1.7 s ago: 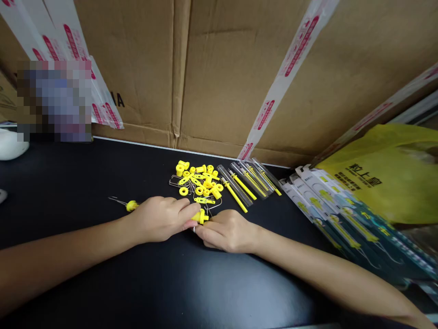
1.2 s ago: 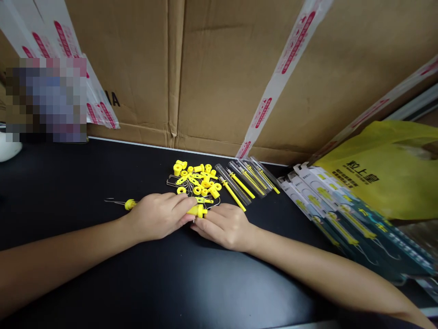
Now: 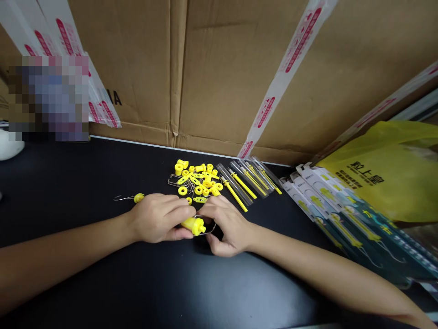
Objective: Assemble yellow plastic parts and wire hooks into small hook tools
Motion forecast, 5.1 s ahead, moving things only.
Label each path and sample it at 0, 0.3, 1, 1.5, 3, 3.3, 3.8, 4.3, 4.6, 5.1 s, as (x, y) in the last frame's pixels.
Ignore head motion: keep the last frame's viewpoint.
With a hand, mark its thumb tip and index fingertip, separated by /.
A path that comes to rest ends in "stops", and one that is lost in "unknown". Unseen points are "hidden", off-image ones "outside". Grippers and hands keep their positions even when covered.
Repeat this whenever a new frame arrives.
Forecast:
yellow rod with metal spring: (151, 205) (151, 204) (153, 207) (149, 213) (143, 215) (141, 217) (144, 217) (142, 211) (141, 209) (140, 202)
yellow flanged end cap: (196, 226) (196, 229) (195, 241) (199, 241) (197, 234) (198, 232) (210, 247) (205, 234) (204, 231) (203, 218)
clear plastic tube: hidden hidden hidden hidden hidden hidden (180, 234) (183, 225) (183, 222) (180, 211)
wire loop handle: (208, 227) (207, 229) (205, 229) (203, 228) (199, 224) (200, 221) (210, 190) (208, 191) hidden hidden
wire hook: (123, 198) (124, 197) (129, 198) (125, 201) (118, 198) (118, 201) (112, 202) (108, 200) stops
left hand: (193, 236)/(189, 216) (196, 240)/(186, 222) (199, 258)/(186, 232) (205, 259)/(186, 233) (199, 239)/(183, 228) (199, 238)/(186, 226) (198, 242)/(184, 234) (198, 235)/(181, 226) (197, 232)/(181, 222) (190, 218)/(185, 211)
right hand: (209, 234)/(197, 219) (207, 225)/(201, 226) (200, 232)/(197, 233) (206, 230)/(199, 228) (203, 227)/(197, 226) (204, 225)/(197, 224) (218, 193)/(216, 192) (214, 192)/(209, 187) (209, 196)/(203, 194) (197, 229)/(197, 218)

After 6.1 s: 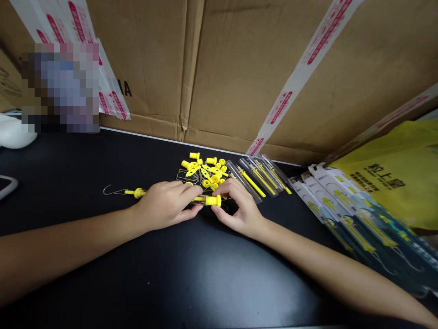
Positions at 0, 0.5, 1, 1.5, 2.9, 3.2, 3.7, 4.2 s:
yellow flanged end cap: (214, 201) (218, 202) (211, 221) (222, 202) (220, 204) (219, 209) (223, 197) (230, 189)
clear plastic tube: (188, 198) (189, 197) (190, 197) (191, 197) (172, 196) stops
flat yellow slotted piece: hidden (197, 196) (196, 196) (196, 199) (187, 198) (187, 198) (187, 198) hidden
left hand: (198, 204)/(198, 196) (197, 201)/(197, 194) (197, 199)/(195, 193) (197, 203)/(196, 196) (213, 278)/(204, 251) (214, 282)/(203, 252) (215, 274)/(205, 249) (204, 224)/(198, 211)
right hand: (214, 206)/(215, 199) (218, 207)/(220, 199) (207, 229)/(204, 221) (221, 188)/(215, 197) (218, 201)/(219, 197) (215, 208)/(217, 204) (221, 193)/(225, 192) (228, 184)/(231, 183)

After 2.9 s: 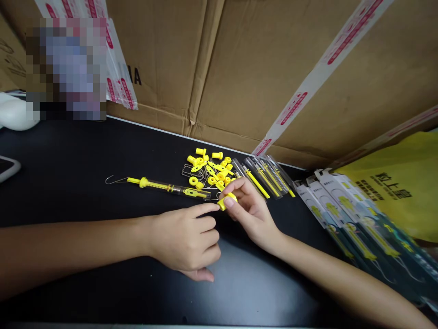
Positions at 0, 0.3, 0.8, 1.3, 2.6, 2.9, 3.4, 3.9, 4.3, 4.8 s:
yellow rod with metal spring: (156, 185) (156, 185) (156, 185) (156, 185) (157, 182) (157, 182) (155, 181) (153, 187) (154, 194) (198, 188)
yellow flanged end cap: (227, 201) (226, 206) (231, 194) (237, 187) (233, 183) (233, 183) hidden hidden hidden hidden
clear plastic tube: (179, 190) (179, 190) (179, 190) (177, 190) hidden hidden (197, 191) (198, 195) (212, 201) (235, 180)
flat yellow slotted piece: (194, 193) (194, 193) (194, 193) hidden hidden hidden (201, 193) (203, 195) (220, 201) (230, 182)
wire hook: (116, 180) (116, 180) (116, 180) (116, 180) (118, 177) (117, 178) (117, 177) (114, 183) (129, 192) (144, 191)
left hand: (216, 274)/(207, 247) (217, 279)/(206, 248) (219, 271)/(208, 246) (208, 220)/(203, 207) (214, 212)/(207, 208) (213, 211)/(209, 207) (197, 195)/(203, 188) (200, 197)/(203, 192) (210, 206)/(220, 193) (206, 190)/(214, 178)
right hand: (226, 199)/(226, 194) (223, 205)/(225, 201) (230, 191)/(233, 190) (236, 182)/(239, 181) (215, 214)/(212, 208) (214, 215)/(215, 212) (216, 197)/(216, 196) (218, 198)/(216, 189) (221, 206)/(222, 201) (263, 173)/(253, 179)

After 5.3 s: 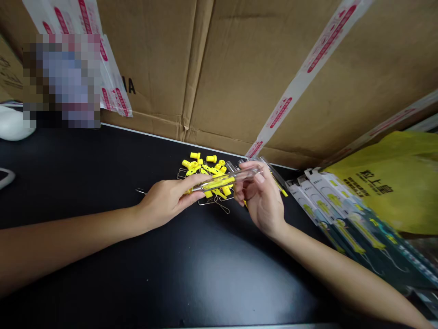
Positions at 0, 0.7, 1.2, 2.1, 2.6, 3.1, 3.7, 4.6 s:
yellow rod with metal spring: (190, 191) (192, 193) (191, 196) (192, 199) stops
clear plastic tube: (229, 180) (275, 156) (255, 162) hidden hidden hidden hidden hidden
flat yellow slotted piece: (219, 183) (217, 183) (210, 193) (210, 201) (209, 201) (209, 202) (209, 201) (220, 203)
wire hook: (141, 192) (146, 189) (151, 185) (152, 185) (152, 185) (153, 185) stops
left hand: (202, 193)/(208, 177) (201, 194)/(203, 185) (202, 198)/(199, 196) (203, 202)/(198, 200) (203, 201)/(198, 201) (203, 202)/(198, 201) (203, 203)/(197, 201) (202, 203)/(201, 200)
right hand: (256, 173)/(244, 169) (284, 143)/(264, 151) (254, 168)/(251, 158) (240, 186)/(244, 178) (240, 179)/(245, 176) (238, 183)/(241, 178) (248, 172)/(255, 168) (216, 204)/(216, 208)

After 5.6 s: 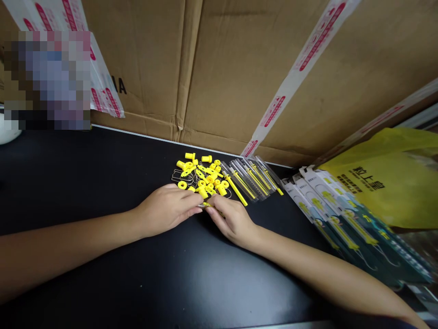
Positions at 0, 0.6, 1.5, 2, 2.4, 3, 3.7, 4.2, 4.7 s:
yellow rod with metal spring: hidden hidden (189, 197) (193, 200) (204, 204) (211, 209) (206, 205) (197, 196) (195, 192)
flat yellow slotted piece: (207, 205) (220, 206) (216, 189) hidden hidden hidden hidden hidden hidden
wire hook: hidden (155, 186) (155, 187) (155, 187) hidden hidden (218, 210) (211, 201) (212, 202)
left hand: (201, 208)/(196, 208) (197, 200)/(195, 199) (188, 200)/(197, 196) (195, 204)/(201, 195) (196, 207)/(201, 199) (195, 205)/(207, 189) (192, 209)/(197, 214) (194, 206)/(202, 189) (193, 195)/(198, 194)
right hand: (208, 209)/(210, 216) (221, 204)/(221, 219) (217, 194)/(210, 186) (213, 199)/(212, 190) (210, 209)/(210, 209) (213, 224)/(212, 214) (208, 216)/(206, 203) (210, 211)/(210, 213) (213, 212)/(209, 215)

